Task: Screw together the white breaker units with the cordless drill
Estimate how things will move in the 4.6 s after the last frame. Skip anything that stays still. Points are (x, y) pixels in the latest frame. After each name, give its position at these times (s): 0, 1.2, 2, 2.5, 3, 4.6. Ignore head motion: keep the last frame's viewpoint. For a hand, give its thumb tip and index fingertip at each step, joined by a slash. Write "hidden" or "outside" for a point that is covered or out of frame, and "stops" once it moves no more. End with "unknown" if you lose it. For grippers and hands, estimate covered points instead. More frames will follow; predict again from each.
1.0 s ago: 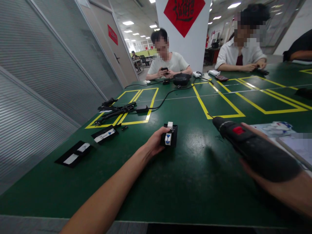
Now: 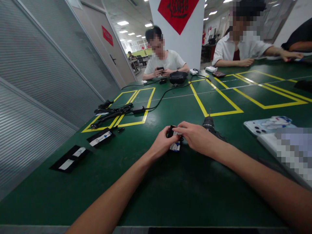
white breaker unit with blue switch: (176, 140) hidden (177, 141) (176, 142) (177, 141) (181, 130)
black mounting base: (173, 136) (179, 134) (173, 139) (173, 139) (173, 139) (107, 159)
small black clip: hidden hidden (152, 123) (144, 128) stops
left hand: (180, 136)/(180, 130) (183, 146)/(183, 137) (157, 127)/(154, 124) (145, 130)/(142, 131) (145, 125)/(145, 122) (111, 161)/(104, 151)
right hand: (184, 135)/(172, 129) (187, 137)/(181, 137) (186, 138)/(180, 134) (186, 138)/(179, 134) (186, 138)/(180, 134) (187, 129)/(187, 128)

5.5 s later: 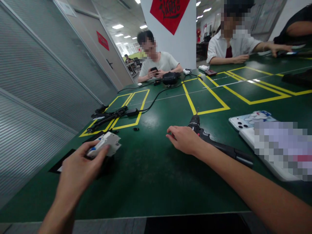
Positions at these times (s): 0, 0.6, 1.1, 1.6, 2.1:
white breaker unit with blue switch: (105, 146) (96, 159) (102, 156) (103, 157) (106, 154)
left hand: (110, 148)/(103, 143) (99, 158)/(94, 158) (109, 159)/(103, 148) (108, 156)/(105, 154) (109, 155)/(106, 154)

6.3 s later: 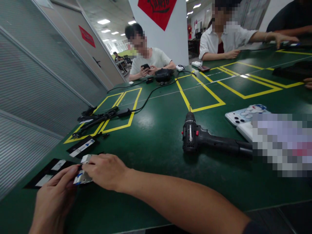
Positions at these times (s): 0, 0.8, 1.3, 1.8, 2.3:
white breaker unit with blue switch: (84, 170) (85, 169) (86, 171) (140, 145) (159, 140)
black mounting base: hidden hidden (93, 167) (142, 150) (161, 142)
right hand: (87, 172)/(86, 168) (87, 166)/(89, 163) (87, 168)/(93, 157) (142, 140)/(138, 131) (160, 136)/(155, 126)

